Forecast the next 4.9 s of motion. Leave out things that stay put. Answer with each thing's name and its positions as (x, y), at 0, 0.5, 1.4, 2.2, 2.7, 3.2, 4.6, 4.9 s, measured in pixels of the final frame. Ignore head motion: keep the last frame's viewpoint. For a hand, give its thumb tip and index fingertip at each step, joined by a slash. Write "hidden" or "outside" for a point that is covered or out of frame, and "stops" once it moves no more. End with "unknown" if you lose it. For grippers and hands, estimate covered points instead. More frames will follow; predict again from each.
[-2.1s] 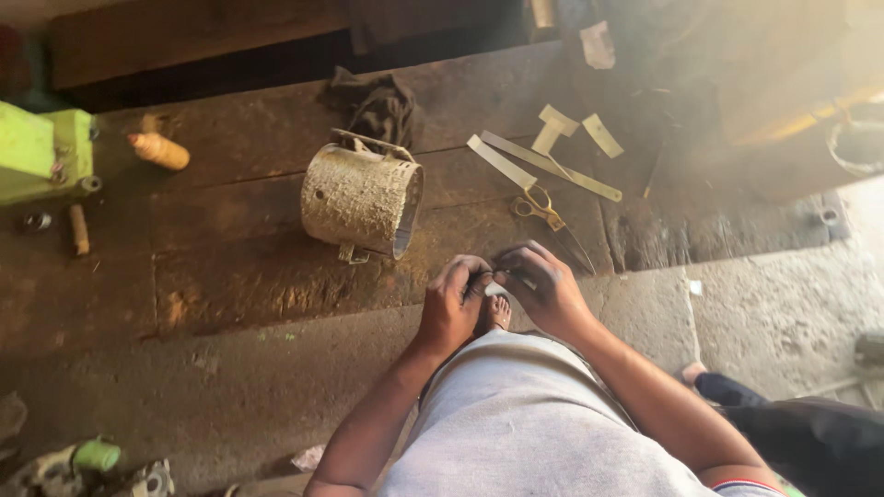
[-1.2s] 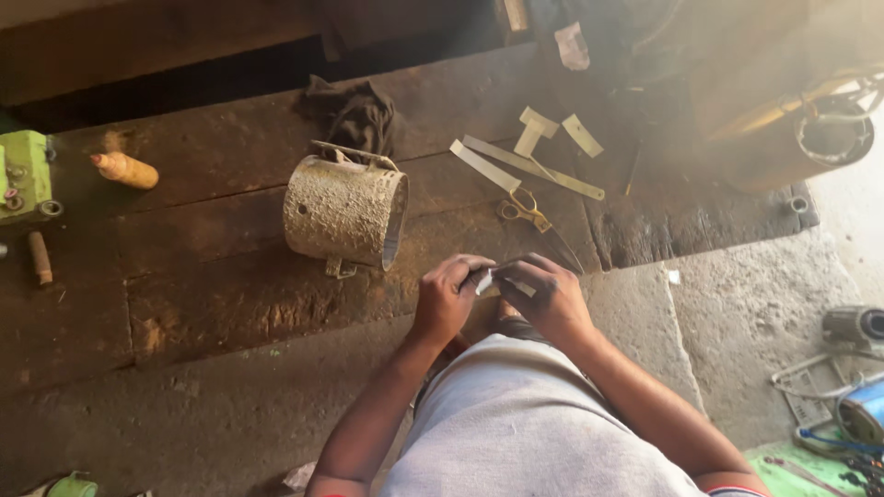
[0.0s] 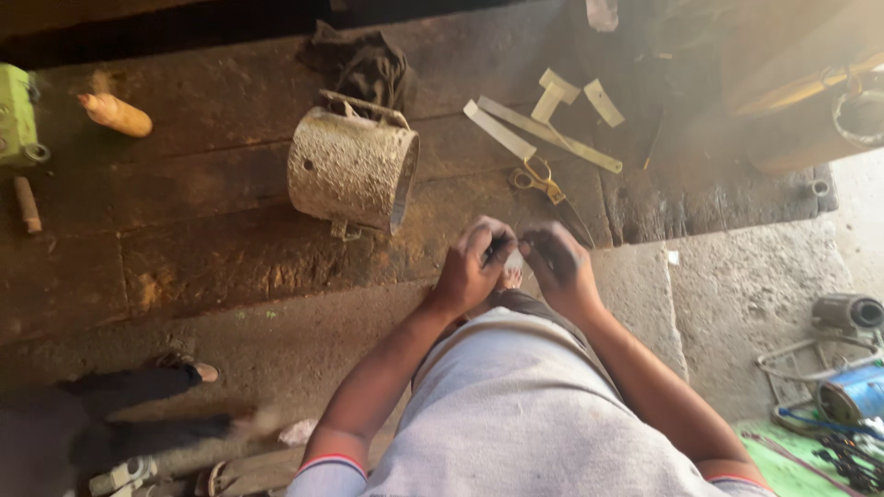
small white insulation paper piece: (514, 257) (467, 214) (478, 195) (500, 215) (466, 203) (481, 211) (463, 218) (437, 221)
brass-handled scissors: (554, 193) (537, 186) (538, 211) (549, 209) (532, 207) (526, 203) (551, 185) (551, 185)
left hand: (513, 246)/(506, 241) (496, 221)/(494, 221) (501, 246)/(496, 212) (498, 223)/(487, 215) (492, 215)/(491, 216) (490, 242)/(495, 217) (451, 220)/(447, 212) (419, 223)/(417, 217)
right hand: (525, 251)/(528, 242) (530, 198)/(543, 170) (513, 212)/(505, 199) (510, 210)/(510, 203) (518, 209)/(529, 199) (517, 219)/(520, 213) (467, 232)/(459, 201) (442, 230)/(434, 203)

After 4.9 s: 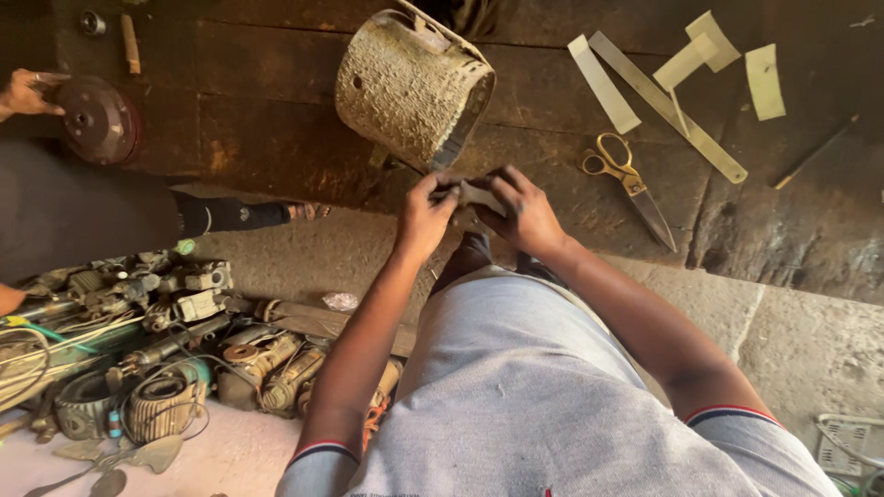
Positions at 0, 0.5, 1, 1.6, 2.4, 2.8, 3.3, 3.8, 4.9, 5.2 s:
small white insulation paper piece: (478, 196) (453, 155) hidden hidden hidden hidden hidden hidden hidden hidden
small white insulation paper piece: (684, 64) (684, 64) (684, 64) (684, 64) (684, 64) (684, 64) (672, 87) (652, 115) (539, 239) (532, 246)
steel ruler: (667, 108) (667, 108) (667, 108) (667, 108) (667, 108) (667, 108) (636, 114) (640, 122) stops
left hand: (461, 191)/(461, 183) (387, 176)/(386, 164) (342, 100)/(333, 99) (336, 94)/(344, 89) (339, 99)/(340, 88) (341, 97)/(341, 87) (328, 106)/(325, 98) (414, 176)/(411, 169) (535, 235)/(538, 216) (529, 234)/(528, 229)
right hand: (479, 211)/(478, 180) (445, 153)/(446, 150) (443, 147)/(444, 140) (452, 159)/(456, 147) (481, 158)/(491, 151) (664, 84)/(708, 48) (656, 113)/(706, 67) (676, 109)/(678, 107) (552, 232)/(555, 223) (539, 247)/(545, 234)

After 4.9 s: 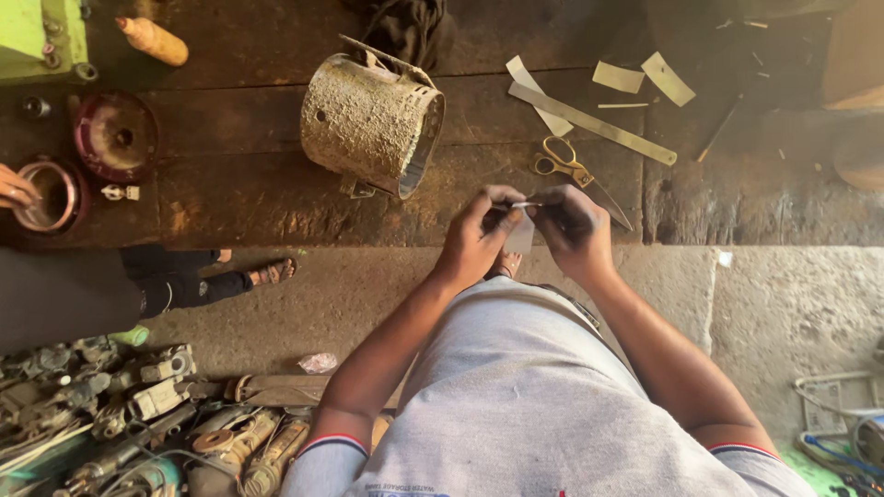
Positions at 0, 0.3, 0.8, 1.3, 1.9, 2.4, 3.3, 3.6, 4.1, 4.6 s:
small white insulation paper piece: (521, 228) (513, 234) (490, 239) (481, 259) (489, 244) (503, 231) (503, 175) (508, 176) (489, 183) (514, 227)
brass-handled scissors: (581, 175) (581, 175) (581, 175) (581, 175) (581, 175) (581, 175) (583, 182) (583, 202) (584, 203) (575, 226)
left hand: (517, 218)/(516, 200) (511, 217)/(509, 214) (505, 244)/(496, 214) (490, 245)/(489, 236) (497, 230)/(496, 217) (509, 217)/(509, 210) (515, 216)/(525, 196) (518, 217)/(527, 198) (526, 204)/(542, 193) (519, 213)/(515, 206)
right hand: (532, 213)/(533, 204) (523, 228)/(526, 214) (512, 245)/(521, 225) (504, 260)/(504, 248) (510, 233)/(513, 225) (525, 224)/(530, 217) (548, 184)/(547, 169) (554, 195)/(546, 180) (557, 187)/(563, 196) (537, 213)/(546, 206)

